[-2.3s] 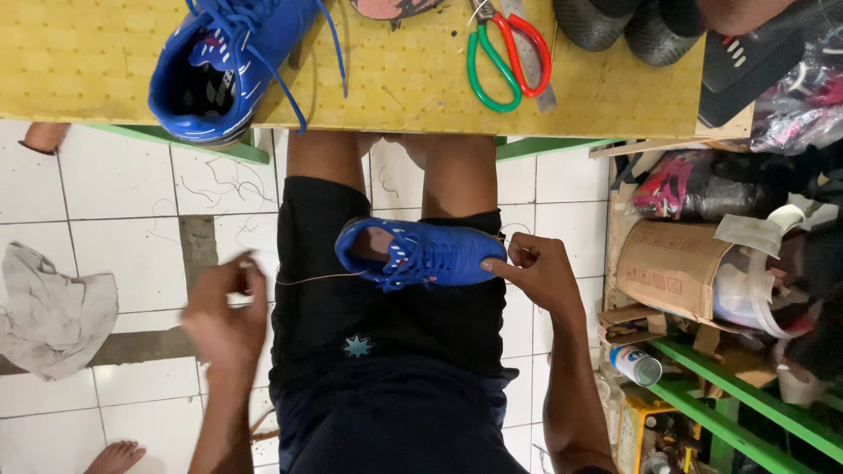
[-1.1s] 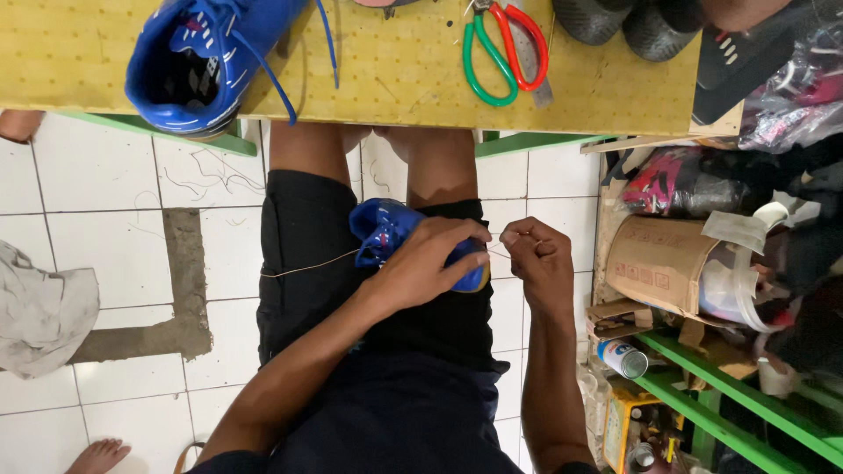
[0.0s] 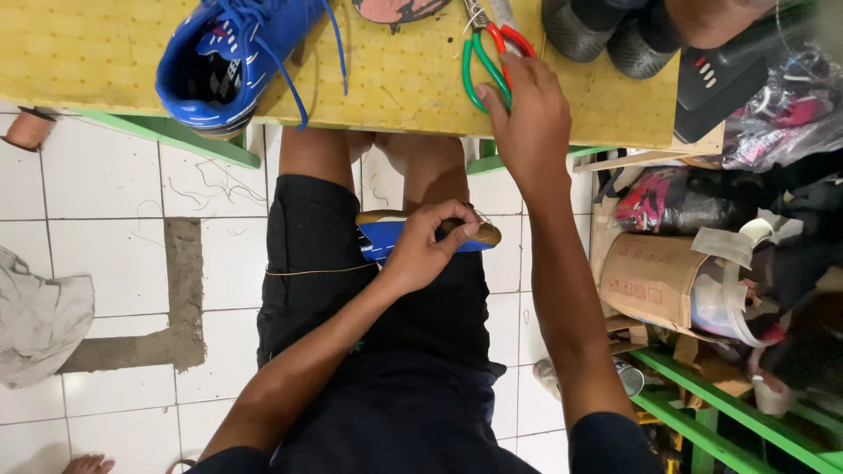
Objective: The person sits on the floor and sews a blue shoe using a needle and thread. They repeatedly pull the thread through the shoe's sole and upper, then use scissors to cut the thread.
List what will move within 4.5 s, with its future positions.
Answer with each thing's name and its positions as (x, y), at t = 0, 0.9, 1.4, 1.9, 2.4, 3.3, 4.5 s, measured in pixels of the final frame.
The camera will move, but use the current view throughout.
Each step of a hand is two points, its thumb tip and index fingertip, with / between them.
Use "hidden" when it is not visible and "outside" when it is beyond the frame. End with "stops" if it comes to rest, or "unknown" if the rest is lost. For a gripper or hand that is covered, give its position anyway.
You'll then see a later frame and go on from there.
blue shoe with tan sole: (424, 233) (427, 232) (428, 233) (425, 227) (426, 238) (425, 251) (426, 261)
scissors with red and green handles: (491, 50) (540, 289) (539, 288) (579, 195) (515, 61) (538, 66) (538, 66)
tan sewing thread: (316, 271) (317, 271) (319, 272) (310, 272) (310, 272) (312, 265) (338, 279)
left hand: (477, 224)/(475, 230) (469, 215)/(469, 217) (477, 218)/(475, 220) (469, 232)/(468, 193) (483, 251)/(483, 202) (464, 281)/(465, 228) (282, 265)/(311, 281)
right hand: (486, 89)/(503, 56) (516, 311)/(527, 264) (529, 302)/(533, 259) (571, 211)/(590, 169) (513, 80)/(520, 40) (466, 266)/(495, 255) (479, 296)/(525, 302)

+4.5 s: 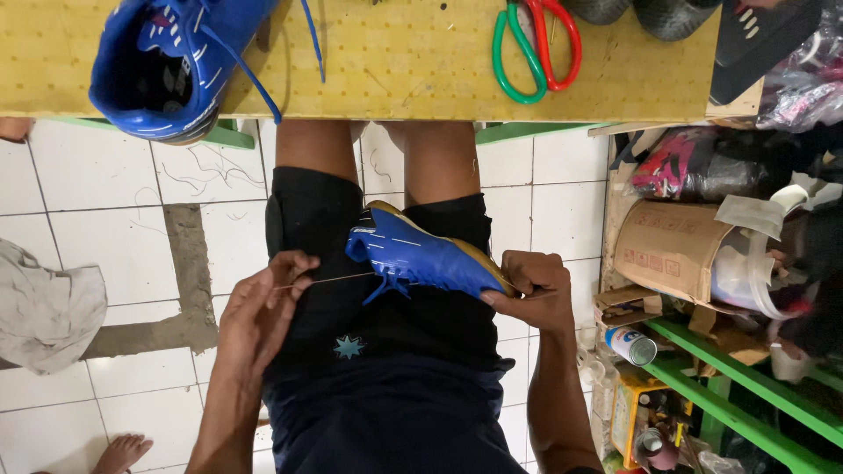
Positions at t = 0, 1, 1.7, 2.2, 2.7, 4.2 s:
blue shoe with tan sole: (424, 258) (423, 257) (403, 258) (380, 252) (380, 257) (398, 252)
tan sewing thread: (332, 278) (317, 199) (288, 217) (276, 226) stops
dark-handled sewing awl needle: hidden hidden hidden (518, 263) (498, 270) (496, 252)
left hand: (267, 272)/(300, 286) (276, 218)/(250, 208) (408, 318)/(433, 276) (403, 309)/(416, 276) (407, 320)/(418, 292) (427, 293)/(439, 259)
right hand: (482, 296)/(534, 300) (479, 293)/(525, 304) (459, 284)/(497, 274) (551, 224)/(563, 237) (486, 266)/(476, 253) (487, 255)/(490, 257)

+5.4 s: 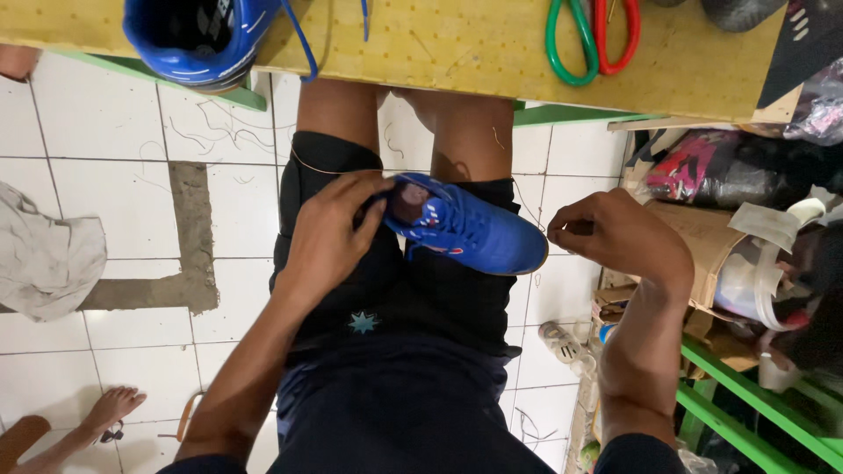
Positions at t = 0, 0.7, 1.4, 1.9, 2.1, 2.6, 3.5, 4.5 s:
blue shoe with tan sole: (464, 229) (469, 232) (464, 250) (462, 253) (460, 250) (454, 246) (449, 248) (435, 250)
tan sewing thread: (320, 171) (318, 163) (339, 186) (341, 189) (340, 192) (338, 197) (326, 191) (301, 202)
dark-handled sewing awl needle: (570, 229) (576, 226) (555, 256) (558, 259) hidden hidden hidden hidden
left hand: (384, 202)/(397, 183) (413, 202)/(418, 206) (477, 278)/(494, 255) (483, 286)/(503, 264) (485, 284)/(503, 260) (435, 274)/(450, 251) (402, 256)/(396, 260) (384, 244)/(383, 249)
right hand: (556, 236)/(547, 240) (562, 230)/(548, 232) (533, 262)/(554, 270) (539, 261)/(544, 267) (549, 260)/(550, 257) (586, 218)/(593, 219) (591, 227)/(584, 247) (547, 227)/(539, 189)

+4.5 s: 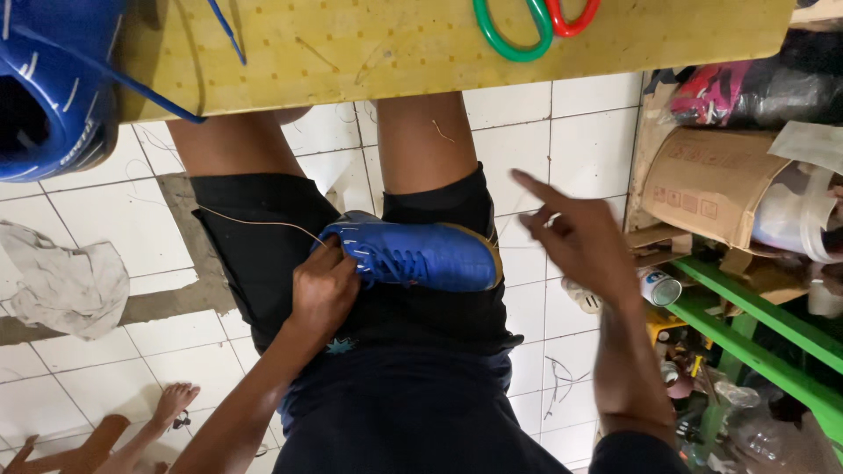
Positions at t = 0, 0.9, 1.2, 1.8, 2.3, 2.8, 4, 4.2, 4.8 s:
tan sewing thread: (263, 222) (289, 272) (283, 276) (277, 292) (267, 265) (280, 261) (280, 261) (280, 261) (318, 277)
dark-handled sewing awl needle: hidden hidden hidden hidden hidden (536, 284) (503, 271) (499, 269) (518, 259)
left hand: (355, 257)/(357, 261) (235, 265)/(242, 289) (188, 286)/(171, 288) (179, 292)/(163, 293) (393, 273)/(387, 262) (399, 253)/(404, 246) (402, 248)/(408, 243) (402, 248)/(412, 247) (278, 292)/(285, 291)
right hand: (527, 223)/(514, 178) (464, 255)/(487, 233) (466, 249)/(531, 270) (467, 255)/(516, 272) (466, 265)/(514, 282) (516, 280)/(508, 268) (485, 271)/(502, 275) (487, 268)/(497, 272) (519, 260)/(514, 256)

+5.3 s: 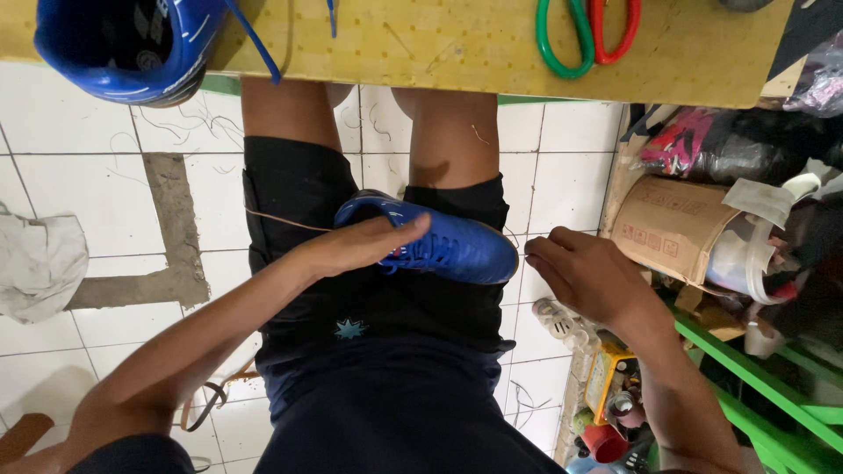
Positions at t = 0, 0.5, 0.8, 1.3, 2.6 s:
blue shoe with tan sole: (431, 244) (435, 249) (431, 253) (421, 255) (388, 252)
tan sewing thread: (290, 222) (293, 232) (292, 239) (288, 242) (265, 268)
left hand: (439, 218)/(430, 253) (453, 268)/(467, 255) (450, 276)/(465, 260) (449, 303)/(447, 295) (406, 288)/(412, 270)
right hand: (536, 258)/(531, 255) (526, 257)/(530, 263) (522, 259)/(522, 264) (521, 274)/(528, 278) (582, 224)/(585, 215)

